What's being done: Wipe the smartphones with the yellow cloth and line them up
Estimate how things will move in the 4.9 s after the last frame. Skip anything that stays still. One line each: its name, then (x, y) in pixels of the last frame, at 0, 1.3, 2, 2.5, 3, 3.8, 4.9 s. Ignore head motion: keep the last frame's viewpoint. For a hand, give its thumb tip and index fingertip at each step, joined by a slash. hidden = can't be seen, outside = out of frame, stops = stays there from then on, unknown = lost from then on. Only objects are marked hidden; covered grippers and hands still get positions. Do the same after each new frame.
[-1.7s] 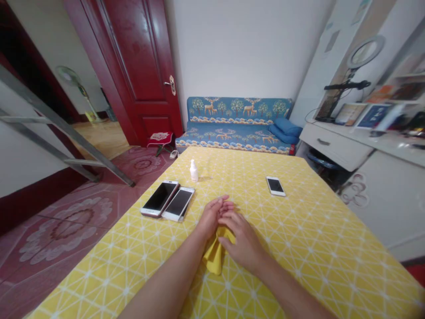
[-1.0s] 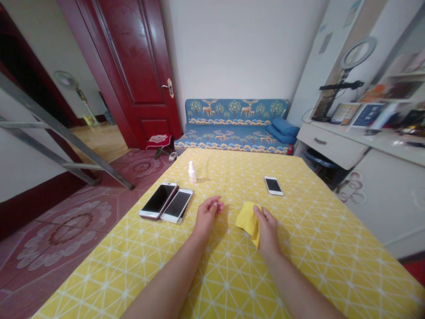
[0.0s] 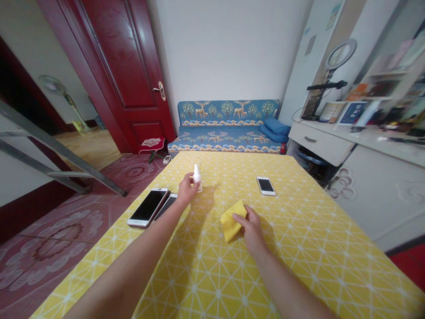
small white spray bottle: (197, 178) (218, 205) (204, 208) (209, 207) (209, 203) (218, 211) (209, 200)
left hand: (201, 183)/(196, 175) (221, 208)/(219, 193) (200, 195)/(212, 198) (203, 195)/(209, 186) (215, 211)/(217, 189) (218, 222)/(226, 201) (213, 207)/(210, 185)

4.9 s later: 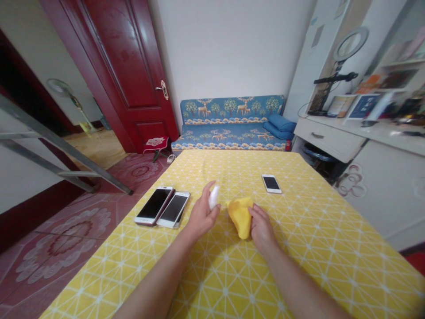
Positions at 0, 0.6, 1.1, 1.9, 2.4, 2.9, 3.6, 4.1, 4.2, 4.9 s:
small white spray bottle: (214, 198) (183, 173) (189, 179) (199, 192) (187, 176) (184, 177) stops
white square-cornered smartphone: (174, 208) (174, 208) (174, 208) (174, 208) (174, 208) (174, 208) (188, 216) (205, 225) (208, 225) (219, 208)
left hand: (218, 205)/(214, 183) (190, 178)/(187, 172) unknown

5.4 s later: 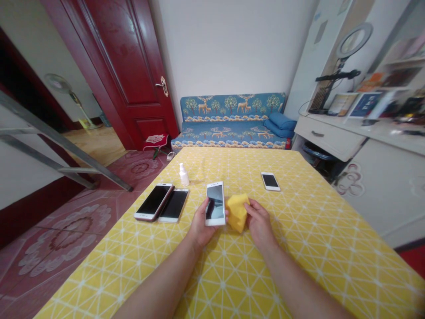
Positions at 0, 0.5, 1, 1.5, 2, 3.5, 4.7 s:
yellow cloth: (237, 212) (234, 217) (255, 200) (222, 215) (248, 206) (223, 215) (256, 203)
white square-cornered smartphone: (215, 204) (215, 204) (228, 209) (222, 204) (236, 225) (222, 204) (233, 215)
left hand: (210, 197)/(220, 200) (209, 197)/(219, 198) (220, 203)/(233, 203) (216, 202)/(223, 198) (234, 217)/(244, 211) (215, 203)/(222, 196) (225, 209)/(229, 197)
right hand: (245, 204)/(244, 198) (239, 212)/(244, 210) (259, 198)/(259, 191) (228, 225)/(216, 220) (250, 204)/(243, 194) (229, 225)/(215, 218) (253, 203)/(248, 194)

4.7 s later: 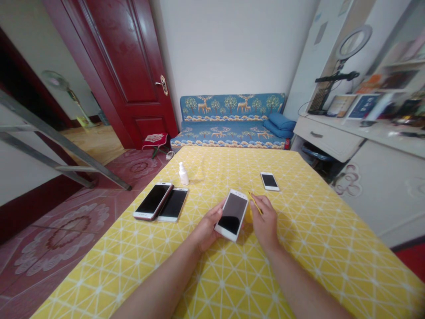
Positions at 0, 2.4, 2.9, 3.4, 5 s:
yellow cloth: (255, 203) (219, 212) (230, 208) (237, 206) (240, 207)
white square-cornered smartphone: (232, 214) hidden (222, 215) (228, 224) (223, 224)
right hand: (253, 202)/(247, 193) (222, 228)/(210, 212) (234, 212)/(226, 201) (242, 207)/(233, 197) (245, 214)/(237, 204)

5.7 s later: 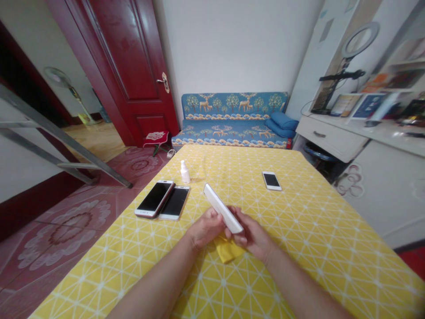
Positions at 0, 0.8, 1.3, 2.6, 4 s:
yellow cloth: (229, 251) (229, 251) (229, 251) (222, 242) (247, 211)
white square-cornered smartphone: (222, 209) (297, 175) (284, 181) stops
white smartphone with black screen: (175, 202) (175, 202) (175, 202) (188, 201) (215, 206)
left hand: (224, 216)/(234, 212) (230, 210)/(232, 206) (230, 210)/(232, 206) (213, 208)/(216, 196) (209, 198)/(224, 198)
right hand: (236, 208)/(225, 215) (297, 182)/(303, 184) (293, 185)/(294, 185) (221, 244)/(221, 232) (251, 207)/(250, 208)

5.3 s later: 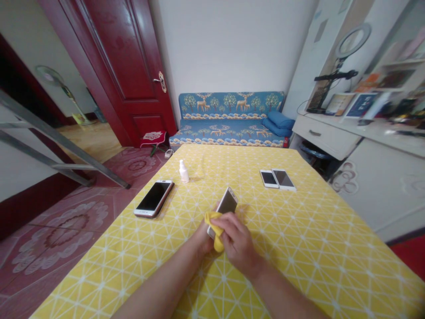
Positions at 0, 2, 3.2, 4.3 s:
yellow cloth: (215, 228) (223, 217) (208, 220) (228, 245)
white smartphone with black screen: (223, 212) (221, 222) (221, 220) (241, 194)
left hand: (222, 208)/(229, 219) (224, 208)/(228, 219) (214, 200)/(231, 209) (230, 212)/(219, 192)
right hand: (223, 229)/(211, 221) (230, 220)/(218, 209) (217, 224)/(205, 218) (248, 202)/(249, 207)

